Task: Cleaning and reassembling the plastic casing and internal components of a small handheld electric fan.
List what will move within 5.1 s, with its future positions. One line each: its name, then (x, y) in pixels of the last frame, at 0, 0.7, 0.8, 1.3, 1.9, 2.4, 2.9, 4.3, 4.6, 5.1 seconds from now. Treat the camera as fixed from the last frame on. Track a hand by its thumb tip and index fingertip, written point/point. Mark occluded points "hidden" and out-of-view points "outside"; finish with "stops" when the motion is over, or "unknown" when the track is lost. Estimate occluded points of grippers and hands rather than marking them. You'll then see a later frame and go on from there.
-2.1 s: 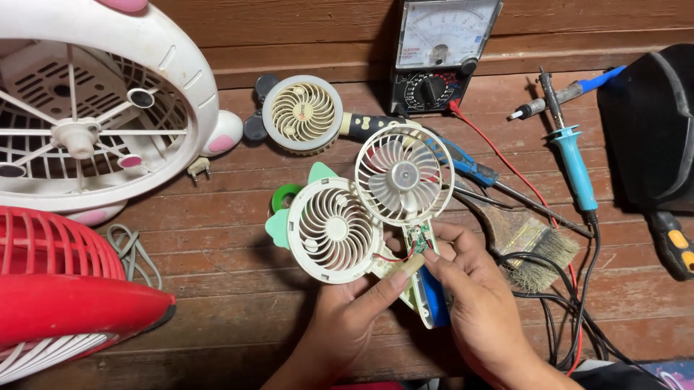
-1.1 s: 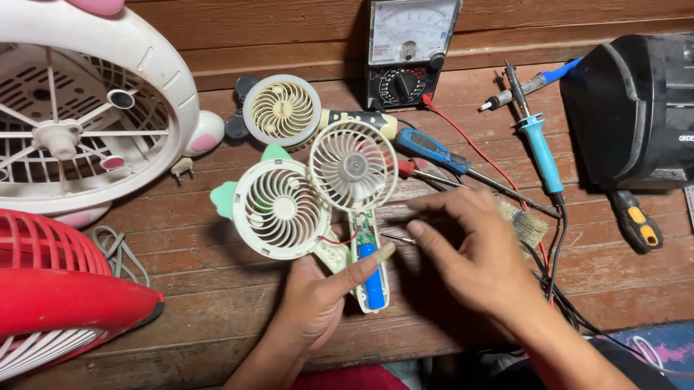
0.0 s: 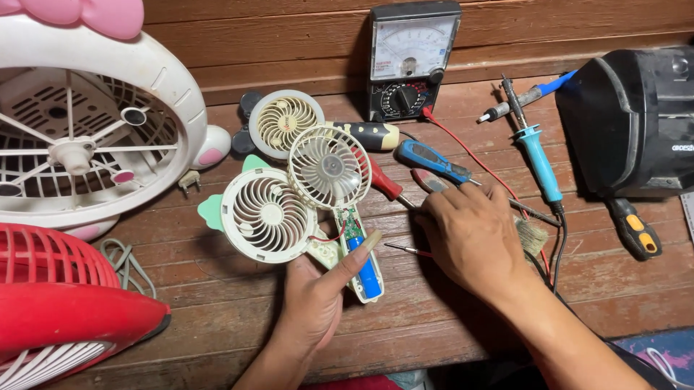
opened white and mint handheld fan: (312, 206) (333, 209) (332, 209) (330, 209) (330, 208) (336, 210) (343, 210) (339, 207) (338, 209) (321, 204)
worn paintbrush with red-tipped handle: (515, 225) (450, 187) (449, 187) (475, 195) (484, 173) (493, 168) (452, 218) (439, 234) (439, 241) (477, 198)
blue cylindrical battery: (364, 269) (379, 274) (379, 274) (378, 272) (375, 272) (380, 273) (381, 274) (380, 276) (382, 286) (371, 263)
left hand: (375, 247)/(330, 190) (389, 273)/(358, 227) (389, 273)/(357, 223) (387, 269)/(363, 227) (383, 264)/(349, 227) (390, 265)/(370, 228) (389, 264)/(366, 222) (382, 259)/(361, 221) (382, 269)/(352, 227) (352, 235)/(337, 214)
right hand: (429, 214)/(439, 220) (462, 204)/(475, 202) (460, 199)/(476, 203) (480, 188)/(508, 173) (483, 172)/(525, 212) (475, 181)/(483, 172) (455, 223)/(435, 210) (439, 234)/(429, 225) (436, 247)/(422, 242) (477, 206)/(505, 179)

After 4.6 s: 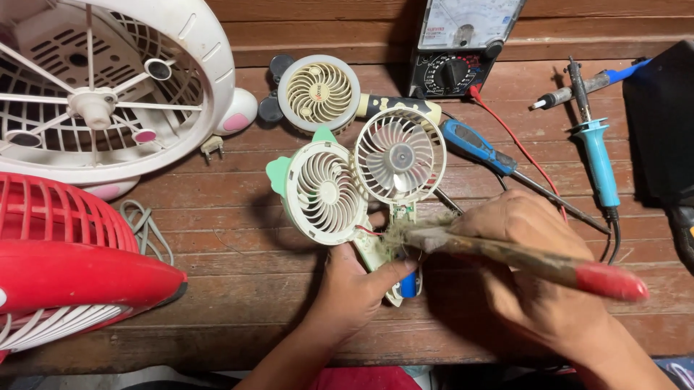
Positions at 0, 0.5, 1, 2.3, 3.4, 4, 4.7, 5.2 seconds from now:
opened white and mint handheld fan: (367, 195) (351, 189) (323, 179) (337, 182) (338, 186) (342, 188) (354, 191) (339, 185)
worn paintbrush with red-tipped handle: (499, 249) (541, 201) (465, 255) (480, 219) (473, 219) (473, 219) (473, 219) (468, 225)
blue cylindrical battery: (408, 282) (399, 258) (375, 239) (387, 249) (386, 253) (406, 237) (400, 224) (379, 215)
left hand: (410, 264)/(380, 216) (383, 225)/(366, 201) (366, 209)/(332, 176) (359, 219)/(349, 180) (367, 222)/(346, 180) (376, 226)/(363, 181) (404, 239)/(384, 202) (384, 231)/(351, 184)
right hand: (481, 250)/(465, 243) (530, 208)/(569, 180) (442, 270)/(452, 247) (476, 216)/(499, 204) (388, 294)/(408, 263) (434, 254)/(414, 236) (462, 234)/(460, 191) (460, 253)/(485, 204)

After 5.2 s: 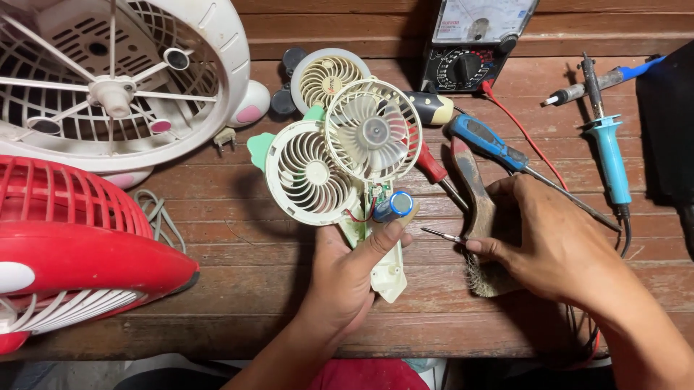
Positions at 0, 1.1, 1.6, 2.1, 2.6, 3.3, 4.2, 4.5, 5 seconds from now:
opened white and mint handheld fan: (352, 178) (354, 183) (355, 185) (349, 183) (349, 183) (338, 183) (325, 183) (328, 185) (330, 186)
worn paintbrush with red-tipped handle: (483, 219) (463, 296) (455, 294) (470, 282) (469, 285) (536, 238) (509, 272) (503, 264) (479, 275)
blue cylindrical battery: (393, 208) (420, 215) (423, 226) (427, 219) (428, 217) (420, 209) (408, 213) stops
left hand: (397, 224)/(364, 177) (380, 230)/(379, 193) (382, 220)/(391, 199) (387, 222)/(385, 185) (390, 222)/(387, 184) (383, 212)/(383, 183) (368, 207)/(356, 178) (370, 211)/(357, 178) (372, 211)/(362, 181)
right hand: (470, 248)/(497, 200) (475, 322)/(436, 291) (455, 317)/(429, 293) (476, 307)/(442, 276) (486, 319)/(448, 284) (494, 249)/(518, 249) (472, 271)/(470, 250) (485, 275)/(473, 261) (453, 284)/(442, 258)

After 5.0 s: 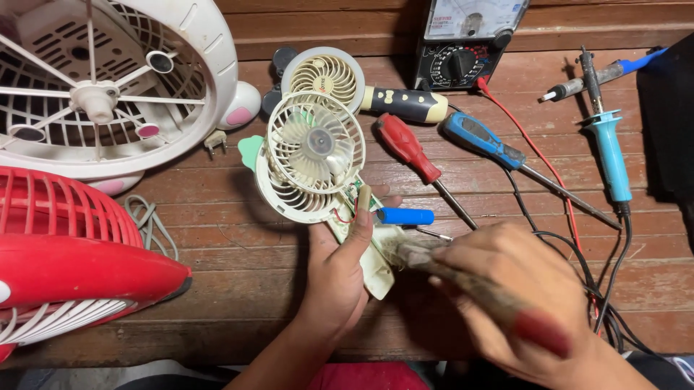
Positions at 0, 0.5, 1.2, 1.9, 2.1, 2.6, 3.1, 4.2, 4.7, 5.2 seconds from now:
opened white and mint handheld fan: (323, 186) (318, 184) (323, 189) (309, 183) (314, 184) (332, 187) (318, 189) (304, 187) (322, 193) (315, 187)
worn paintbrush with red-tipped handle: (466, 282) (521, 260) (466, 279) (523, 261) (513, 270) (536, 238) (535, 219) (530, 242) (524, 242) (529, 247)
blue cylindrical battery: (406, 217) (403, 215) (409, 224) (402, 209) (406, 214) (412, 230) (413, 234) (389, 237) (405, 211) (398, 201)
left hand: (366, 212)/(356, 180) (364, 210)/(352, 180) (369, 215)/(356, 183) (358, 207)/(344, 173) (369, 207)/(358, 171) (377, 215)/(380, 187) (367, 215)/(362, 180) (353, 211)/(336, 181) stops
right hand: (447, 286)/(436, 260) (481, 264)/(490, 248) (440, 277)/(433, 255) (483, 256)/(496, 241) (466, 271)/(468, 246) (508, 251)/(506, 230) (507, 226)/(521, 229) (498, 248)/(497, 225) (495, 244)/(490, 229) (491, 252)/(491, 228)

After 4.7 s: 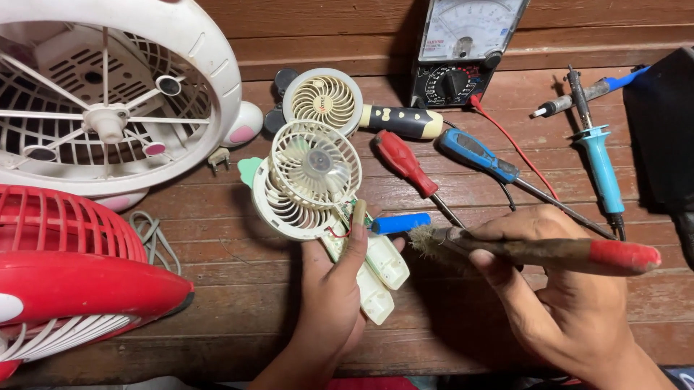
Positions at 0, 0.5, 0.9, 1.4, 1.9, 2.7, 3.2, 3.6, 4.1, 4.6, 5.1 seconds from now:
opened white and mint handheld fan: (320, 206) (313, 201) (331, 209) (310, 202) (304, 202) (323, 195) (341, 202) (348, 205) (347, 205) (330, 202) (326, 211)
worn paintbrush with red-tipped handle: (515, 251) (519, 256) (449, 288) (502, 253) (526, 222) (474, 200) (515, 231) stops
blue cylindrical battery: (401, 223) (394, 213) (405, 227) (392, 213) (387, 212) (408, 223) (417, 233) (420, 233) (419, 243) (411, 255) (409, 251)
left hand: (360, 229)/(331, 195) (354, 226)/(332, 190) (376, 238)/(358, 200) (356, 220)/(332, 185) (349, 221)/(321, 187) (358, 221)/(346, 186) (378, 230)/(375, 191) (364, 225)/(366, 192) (364, 221)/(364, 184) (374, 238)/(355, 191) (406, 254)/(358, 198)
right hand: (487, 254)/(482, 239) (484, 262)/(483, 238) (449, 306)/(421, 281) (482, 263)/(482, 242) (514, 234)/(523, 214) (486, 214)/(493, 196) (432, 251)/(428, 226) (441, 246)/(427, 219) (441, 256)/(427, 233) (420, 278)/(427, 260) (420, 273)/(431, 268)

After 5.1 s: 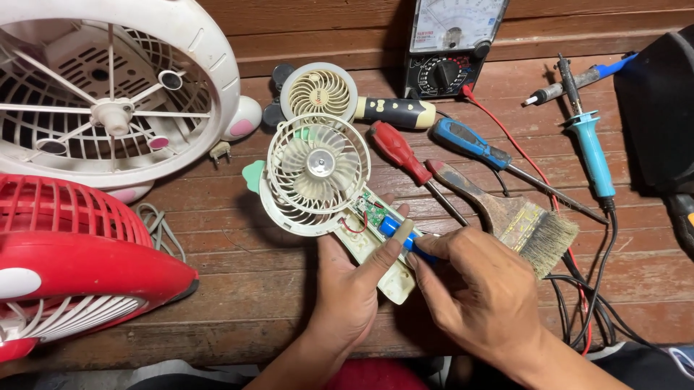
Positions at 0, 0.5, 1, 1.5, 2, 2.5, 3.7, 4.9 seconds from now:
left hand: (403, 241)/(357, 189) (395, 225)/(354, 184) (384, 228)/(355, 181) (386, 229)/(353, 186) (386, 230)/(350, 179) (406, 235)/(358, 184) (412, 253)/(365, 204) (418, 256)/(373, 209)
right hand: (417, 258)/(427, 253) (409, 273)/(406, 241) (424, 259)/(413, 234) (421, 257)/(412, 239) (423, 250)/(411, 227) (422, 261)/(413, 230) (421, 259)/(411, 228) (424, 255)/(422, 245)

